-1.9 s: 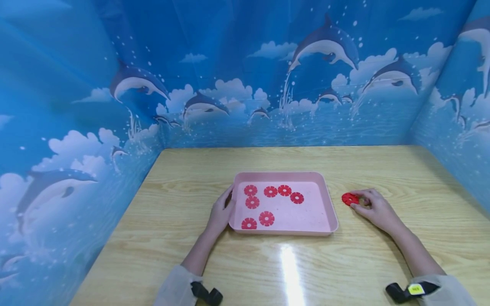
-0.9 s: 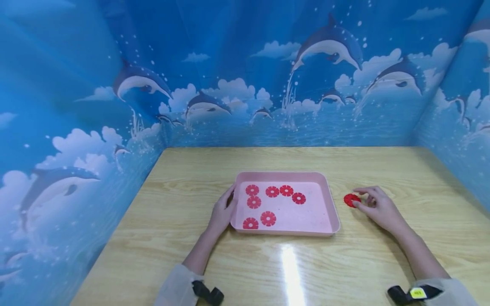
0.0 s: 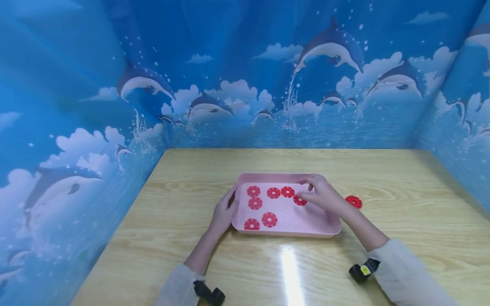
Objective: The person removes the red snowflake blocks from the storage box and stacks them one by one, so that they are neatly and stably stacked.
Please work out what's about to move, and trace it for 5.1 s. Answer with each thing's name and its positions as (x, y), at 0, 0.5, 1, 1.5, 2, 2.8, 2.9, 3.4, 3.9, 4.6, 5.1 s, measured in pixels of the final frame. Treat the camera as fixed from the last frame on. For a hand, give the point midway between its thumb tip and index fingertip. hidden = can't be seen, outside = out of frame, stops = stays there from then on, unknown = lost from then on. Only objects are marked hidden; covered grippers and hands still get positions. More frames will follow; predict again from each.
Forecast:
red snowflake block: (288, 192) (288, 192) (288, 192) (289, 191) (293, 188) (315, 184) (318, 184) (336, 182) (352, 183) (358, 190) (357, 198)
right hand: (297, 189) (287, 192) (286, 192) (288, 192) (292, 189) (316, 185) (320, 185) (337, 184) (352, 185) (359, 192) (358, 198)

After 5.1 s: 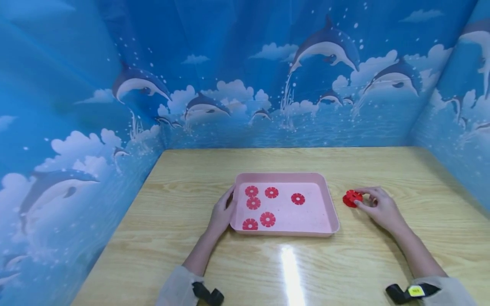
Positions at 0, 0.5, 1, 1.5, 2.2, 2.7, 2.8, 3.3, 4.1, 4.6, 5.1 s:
right hand: (356, 197) (355, 199) (354, 199) (353, 199) (353, 200) (349, 197) (344, 197) (298, 204) (267, 220) stops

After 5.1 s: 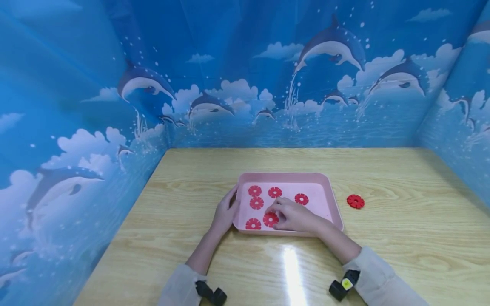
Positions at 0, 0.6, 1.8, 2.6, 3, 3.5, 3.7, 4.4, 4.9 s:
red snowflake block: (271, 219) (274, 219) (302, 202) (332, 193) (346, 190) (358, 191) (360, 193) (359, 199) (358, 199)
right hand: (269, 222) (271, 221) (303, 205) (332, 195) (346, 192) (359, 192) (361, 193) (360, 198) (358, 199)

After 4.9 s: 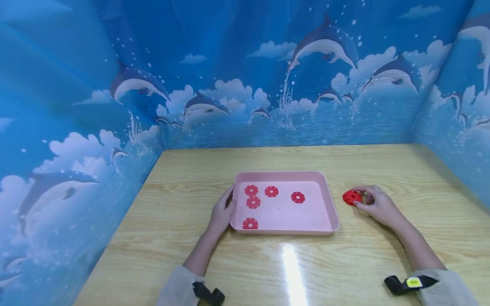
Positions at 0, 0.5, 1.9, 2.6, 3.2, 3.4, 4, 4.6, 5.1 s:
right hand: (354, 196) (353, 197) (353, 197) (327, 192) (281, 188) (273, 189) stops

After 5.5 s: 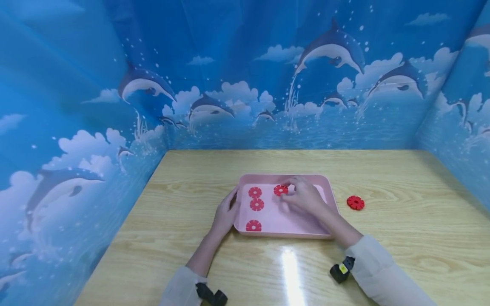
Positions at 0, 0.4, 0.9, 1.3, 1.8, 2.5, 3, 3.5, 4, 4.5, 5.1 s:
red snowflake block: (281, 190) (292, 189) (308, 188) (323, 188) (344, 188) (361, 191) (360, 196) (358, 200) stops
right hand: (281, 191) (293, 191) (308, 190) (325, 190) (345, 189) (362, 193) (362, 198) (360, 200) stops

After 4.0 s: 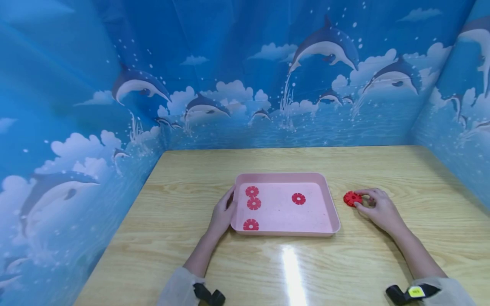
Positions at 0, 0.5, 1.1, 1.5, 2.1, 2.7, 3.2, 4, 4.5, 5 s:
right hand: (356, 199) (356, 199) (356, 199) (347, 193) (291, 196) (258, 216) (252, 224) (248, 226) (249, 226) (252, 225)

